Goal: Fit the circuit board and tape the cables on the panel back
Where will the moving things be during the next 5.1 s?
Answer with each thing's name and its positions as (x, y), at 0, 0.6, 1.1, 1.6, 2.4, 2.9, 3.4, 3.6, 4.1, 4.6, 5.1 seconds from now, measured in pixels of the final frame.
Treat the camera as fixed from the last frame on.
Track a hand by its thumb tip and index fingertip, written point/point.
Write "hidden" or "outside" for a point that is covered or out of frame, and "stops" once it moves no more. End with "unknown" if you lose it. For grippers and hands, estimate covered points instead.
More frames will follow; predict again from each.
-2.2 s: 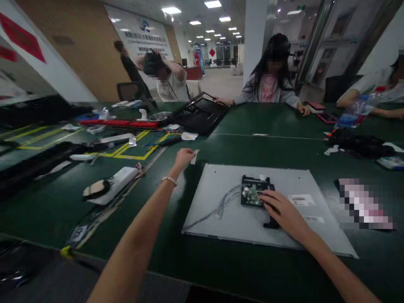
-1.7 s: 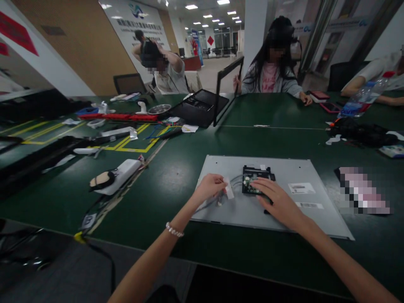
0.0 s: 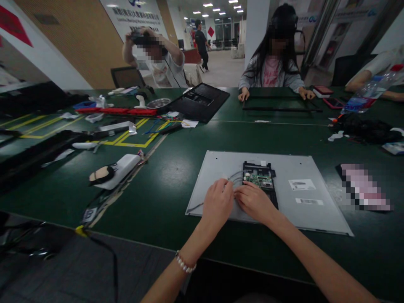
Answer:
gray metal display panel: (264, 189) (264, 189) (264, 189) (264, 189) (264, 189) (255, 191) (229, 185) (223, 184) (214, 181) (211, 180) (207, 179)
long white tape strip: (232, 190) (231, 186) (230, 188) (234, 199) (175, 168) stops
left hand: (229, 190)/(233, 187) (229, 191)/(230, 181) (230, 191)/(229, 179) (229, 191)/(230, 187) (207, 188)/(205, 178) (189, 202)/(176, 191) (184, 202)/(169, 192) (185, 202)/(169, 191) (189, 202)/(172, 192) (195, 202)/(181, 188) (216, 190)/(216, 173)
right hand: (238, 198)/(233, 199) (234, 227)/(231, 199) (238, 234)/(235, 211) (262, 259)/(253, 238) (331, 199)/(332, 183) (320, 200)/(321, 185) (281, 217)/(273, 198) (273, 214)/(263, 197) (257, 211)/(248, 194) (254, 208)/(245, 192) (247, 207)/(240, 190)

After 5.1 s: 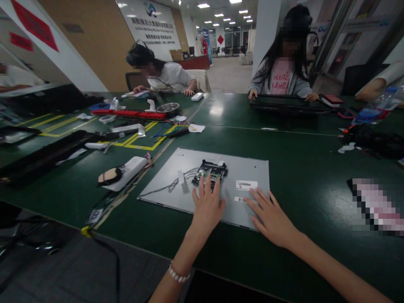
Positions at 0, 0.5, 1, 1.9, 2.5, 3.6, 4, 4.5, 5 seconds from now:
green circuit board in black bracket with cables: (210, 176) (208, 174) (206, 166) (202, 166) stops
long white tape strip: (181, 177) (181, 177) (181, 177) (186, 164) (181, 166) (201, 145) stops
left hand: (221, 198)/(221, 181) (217, 187)/(218, 176) (213, 178)/(213, 169) (189, 164)/(186, 157) (178, 162)/(179, 162) (172, 160)/(166, 154) (169, 163)/(169, 161) (172, 165)/(171, 163) unknown
right hand: (252, 218)/(245, 200) (252, 218)/(245, 200) (251, 217)/(245, 200) (251, 217)/(244, 200) (251, 218)/(244, 199) (251, 220)/(244, 201) (269, 198)/(268, 180) (288, 186)/(283, 173) (294, 184)/(290, 175)

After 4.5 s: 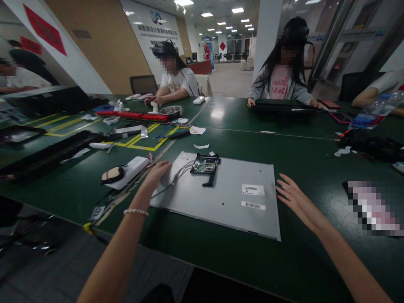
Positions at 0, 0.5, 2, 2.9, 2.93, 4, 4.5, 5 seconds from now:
gray metal display panel: (217, 190) hidden (259, 200) (270, 200) stops
green circuit board in black bracket with cables: (205, 167) (205, 167) (205, 167) (205, 167) (205, 167) (254, 173) (268, 181) (271, 183)
right hand: (285, 186)/(281, 173) (291, 184)/(288, 176) (303, 183)/(308, 172) (302, 190)/(306, 179) (303, 190)/(306, 179) (302, 190)/(305, 179) (293, 187)/(295, 173) (274, 199)/(275, 172)

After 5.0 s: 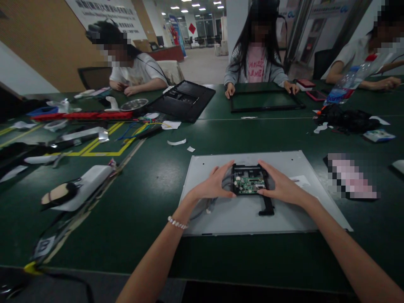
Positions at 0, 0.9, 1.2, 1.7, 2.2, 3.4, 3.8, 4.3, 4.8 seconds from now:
long white tape strip: (177, 142) (177, 142) (177, 142) (177, 142) (177, 142) (171, 143) (172, 142) (199, 167) (206, 179)
short white tape piece: (191, 149) (192, 152) hidden hidden hidden (246, 167) stops
left hand: (234, 196)/(235, 161) (198, 152)/(200, 150) (191, 151)/(192, 152) (193, 147)/(195, 150) (243, 167)/(243, 170) (192, 145)/(189, 138) (190, 142)/(187, 140) (195, 168)/(203, 158) (214, 202)/(216, 178)
right hand: (260, 190)/(258, 161) (254, 196)/(254, 167) (252, 196)/(254, 166) (253, 196)/(254, 166) (254, 194)/(255, 165) (256, 190)/(256, 164) (256, 189)/(256, 164) (260, 186)/(258, 164) (260, 190)/(256, 167)

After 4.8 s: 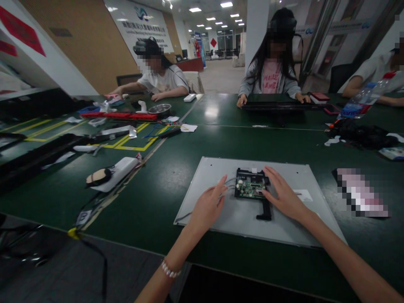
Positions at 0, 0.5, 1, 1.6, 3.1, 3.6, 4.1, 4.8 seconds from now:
gray metal display panel: (258, 198) (258, 198) (258, 198) (258, 198) (258, 198) (258, 198) (254, 199) (240, 198)
long white tape strip: (217, 176) (222, 189) (221, 188) (218, 193) stops
left hand: (222, 197)/(226, 176) (213, 206)/(217, 189) (210, 205)/(217, 197) (210, 205)/(219, 194) (222, 198)/(220, 187) (191, 195)/(182, 183) (190, 192)/(179, 181) (200, 205)/(190, 190)
right hand: (265, 191)/(262, 170) (227, 207)/(220, 203) (228, 199)/(222, 199) (224, 203)/(219, 203) (318, 201)/(314, 188) (326, 195)/(321, 187) (323, 198)/(324, 185) (295, 210)/(302, 187)

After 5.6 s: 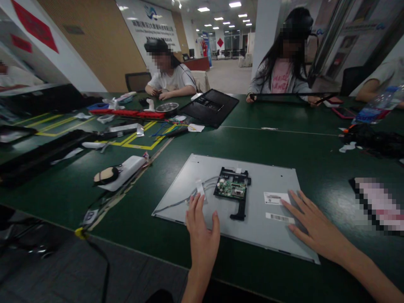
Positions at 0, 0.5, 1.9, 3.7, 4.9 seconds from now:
gray metal display panel: (239, 200) (227, 197) (203, 192) stops
green circuit board in black bracket with cables: (231, 185) (231, 185) (231, 185) hidden (192, 166)
long white tape strip: (201, 189) (201, 189) (201, 189) (201, 189) (172, 145)
short white tape piece: (239, 171) (239, 171) (239, 171) hidden (201, 153)
right hand: (290, 227)/(283, 202) (275, 222)/(268, 199) (239, 208)/(234, 192) stops

